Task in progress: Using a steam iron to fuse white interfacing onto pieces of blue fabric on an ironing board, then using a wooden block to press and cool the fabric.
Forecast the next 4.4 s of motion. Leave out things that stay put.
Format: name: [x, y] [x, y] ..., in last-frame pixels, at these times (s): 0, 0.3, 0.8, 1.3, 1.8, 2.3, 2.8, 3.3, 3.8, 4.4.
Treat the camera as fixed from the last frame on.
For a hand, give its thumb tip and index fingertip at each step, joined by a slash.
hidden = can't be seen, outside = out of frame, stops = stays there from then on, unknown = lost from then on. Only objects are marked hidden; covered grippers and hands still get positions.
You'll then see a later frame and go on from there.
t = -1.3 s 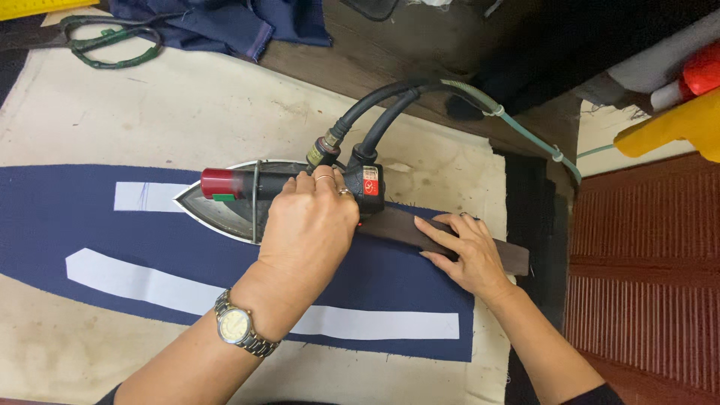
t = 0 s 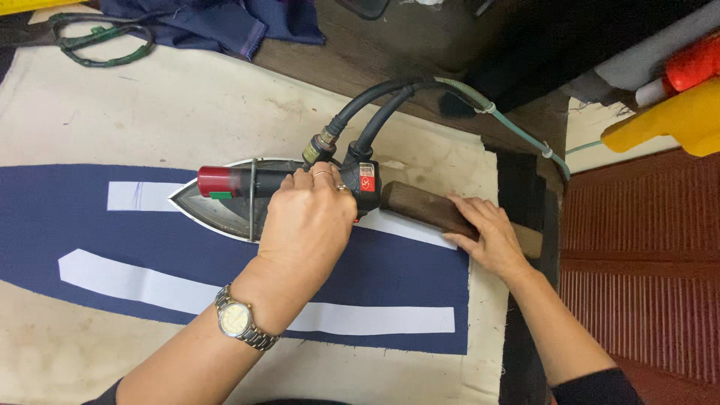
dark wooden pressing block: [461, 219] [440, 232] [437, 232] [437, 233] [438, 233] [451, 237] [462, 235] [465, 218] [439, 232] [438, 226]
right hand: [445, 238]/[448, 198] [424, 250]/[424, 209] [418, 248]/[416, 207] [419, 247]/[412, 212] [421, 247]/[413, 213] [435, 253]/[429, 217] [454, 251]/[446, 214] [448, 233]/[452, 196] [422, 246]/[421, 212] [421, 242]/[421, 207]

